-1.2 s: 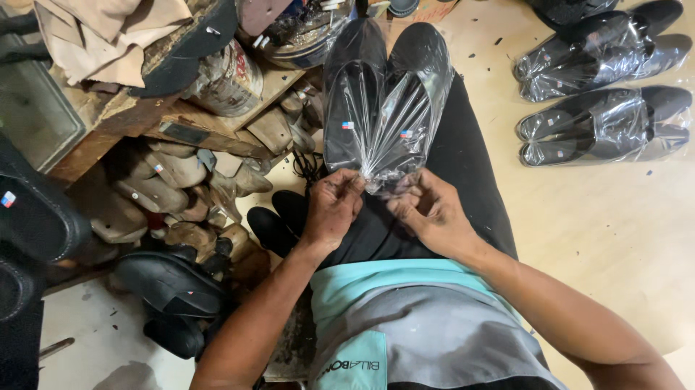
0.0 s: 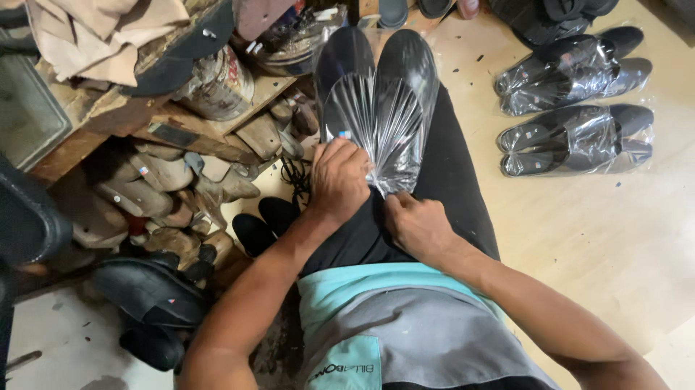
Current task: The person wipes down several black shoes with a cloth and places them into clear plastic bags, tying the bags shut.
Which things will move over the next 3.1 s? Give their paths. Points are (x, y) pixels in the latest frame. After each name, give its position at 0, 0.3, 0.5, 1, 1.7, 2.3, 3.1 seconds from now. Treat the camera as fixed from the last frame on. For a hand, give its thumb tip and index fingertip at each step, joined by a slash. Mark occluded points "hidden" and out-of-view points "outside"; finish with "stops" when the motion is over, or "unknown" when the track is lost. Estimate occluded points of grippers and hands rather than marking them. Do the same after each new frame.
pair of black shoes in clear plastic bag: (376, 106) (381, 98) (397, 100) (432, 116) (455, 112) (449, 106) (447, 99)
left hand: (377, 161)/(365, 169) (396, 165)/(390, 172) (436, 170)/(432, 173) (484, 177)/(469, 177) (478, 180)/(481, 177) (480, 173)/(487, 176) (472, 163)/(475, 164)
right hand: (392, 217)/(396, 213) (439, 166)/(438, 178) (454, 169)/(452, 181) (462, 200)/(471, 203) (479, 216)/(479, 214) (478, 188)/(483, 184) (476, 176)/(481, 167)

